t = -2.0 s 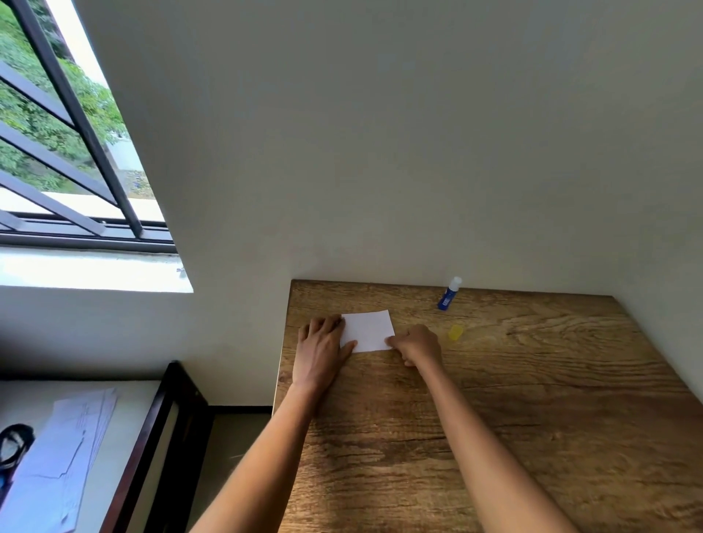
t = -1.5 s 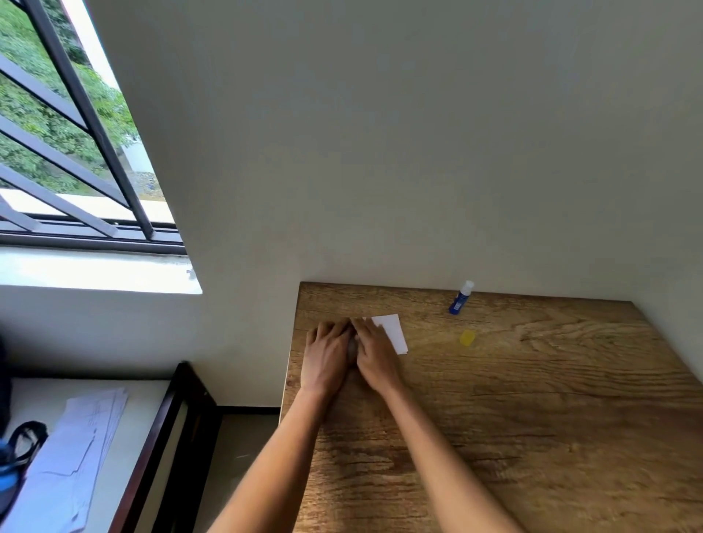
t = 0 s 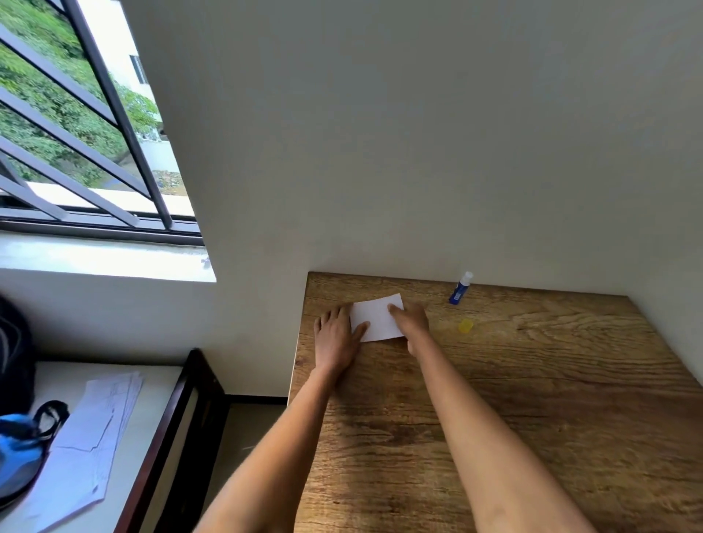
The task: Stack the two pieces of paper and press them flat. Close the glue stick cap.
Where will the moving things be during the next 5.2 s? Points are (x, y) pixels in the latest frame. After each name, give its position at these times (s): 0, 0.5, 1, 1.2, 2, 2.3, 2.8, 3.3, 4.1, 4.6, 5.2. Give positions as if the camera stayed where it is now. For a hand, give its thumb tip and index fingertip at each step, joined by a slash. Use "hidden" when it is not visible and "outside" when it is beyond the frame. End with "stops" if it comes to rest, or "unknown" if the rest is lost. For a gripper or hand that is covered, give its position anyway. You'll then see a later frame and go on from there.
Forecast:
stacked white paper pieces: (377, 318) (387, 316) (394, 317) (397, 324) (393, 336) (394, 339) (401, 338) (389, 308) (391, 298) stops
left hand: (364, 319)/(346, 300) (366, 301)/(367, 305) (366, 297)/(368, 305) (365, 290)/(373, 303) (387, 301)/(387, 301) (387, 300)/(389, 298) (403, 306)/(397, 310) (362, 291)/(360, 292) (371, 297)/(368, 281) (412, 300)/(411, 282) (462, 285)/(461, 280)
right hand: (391, 304)/(392, 306) (410, 293)/(404, 305) (411, 310)/(411, 317) (420, 315)/(413, 317) (412, 314)/(413, 319) (411, 314)/(412, 320) (408, 308)/(412, 318) (412, 313)/(412, 318) (408, 308)/(414, 308) (439, 297)/(437, 303) (467, 292)/(459, 295)

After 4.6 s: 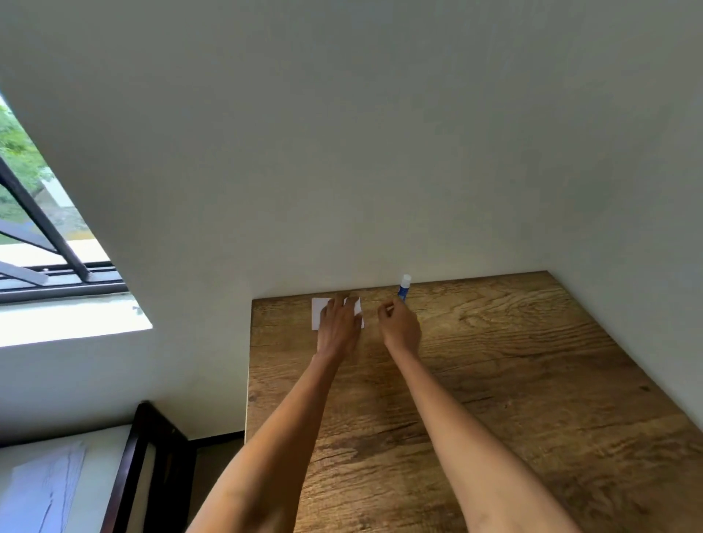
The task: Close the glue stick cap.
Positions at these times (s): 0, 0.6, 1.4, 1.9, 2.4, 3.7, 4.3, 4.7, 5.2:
blue glue stick: (403, 290) (402, 289) (366, 252) (351, 241) (340, 238) (349, 240) (344, 236) (336, 236) (353, 228)
left hand: (357, 312)/(355, 294) (403, 288)/(402, 283) (365, 255)/(370, 243) (350, 249)/(353, 233) (338, 242)/(340, 226) (348, 241)/(355, 229) (340, 238)/(350, 229) (333, 240)/(340, 226) (351, 227)/(358, 213)
right hand: (382, 304)/(381, 310) (409, 294)/(402, 298) (360, 276)/(354, 274) (344, 266)/(336, 268) (330, 260)/(331, 259) (331, 255)/(350, 262) (329, 249)/(327, 251) (328, 260)/(334, 261) (346, 249)/(354, 250)

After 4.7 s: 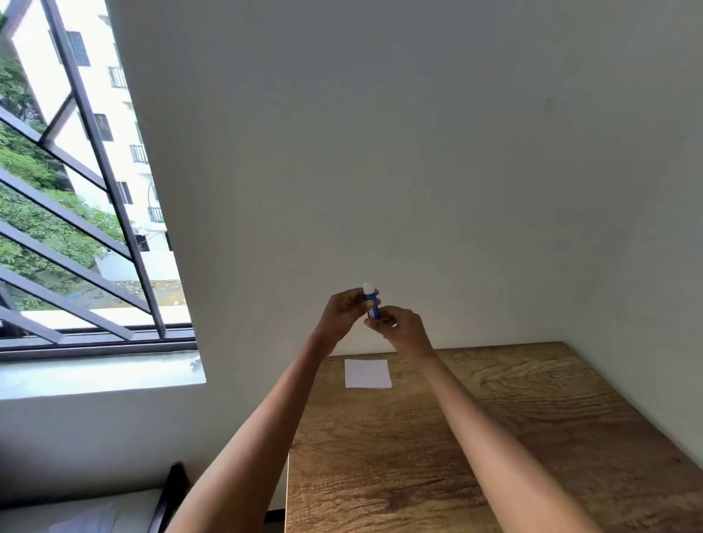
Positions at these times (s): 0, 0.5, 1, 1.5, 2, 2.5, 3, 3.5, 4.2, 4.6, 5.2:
blue glue stick: (371, 301) (384, 295) (386, 286) (389, 281) (386, 281) (387, 280) (385, 282) (391, 280) (400, 287) (406, 298) (413, 317)
left hand: (370, 303)/(375, 293) (383, 294)/(388, 284) (388, 288)/(392, 275) (391, 283)/(393, 269) (388, 282)/(391, 266) (390, 284)/(394, 268) (387, 286)/(390, 269) (393, 285)/(393, 266) (401, 290)/(403, 272) (406, 301)/(408, 283) (411, 320)/(413, 306)
right hand: (365, 320)/(369, 321) (378, 311)/(384, 313) (382, 303)/(383, 305) (385, 298)/(388, 298) (382, 298)/(386, 296) (378, 296)/(388, 295) (380, 297)/(388, 296) (385, 295)/(395, 293) (392, 300)/(398, 293) (395, 312)/(411, 312) (405, 327)/(409, 322)

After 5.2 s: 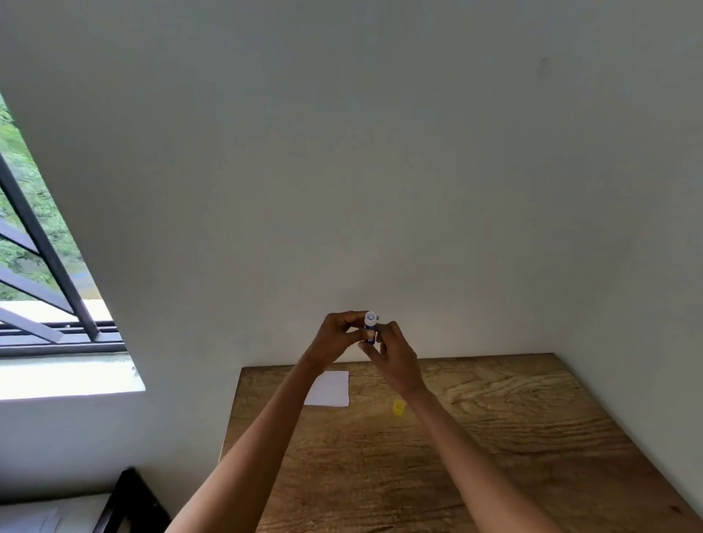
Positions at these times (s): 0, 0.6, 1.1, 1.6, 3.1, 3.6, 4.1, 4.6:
blue glue stick: (371, 329) (380, 331) (402, 365) (399, 370) (393, 370) (397, 365) (394, 372) (388, 370)
yellow glue stick cap: (399, 407) (399, 407) (399, 407) (399, 407) (401, 348) (403, 346) (399, 352) (392, 352)
left hand: (367, 334)/(372, 316) (381, 334)/(385, 319) (405, 369)/(405, 358) (399, 372)/(401, 361) (399, 364)/(400, 356) (401, 361)/(404, 353) (395, 368)/(397, 357) (392, 364)/(391, 355)
right hand: (360, 341)/(368, 334) (375, 350)/(389, 343) (402, 377)/(400, 372) (411, 387)/(406, 368) (409, 349)/(400, 339) (402, 349)/(401, 341) (392, 355)/(397, 349) (385, 357)/(390, 352)

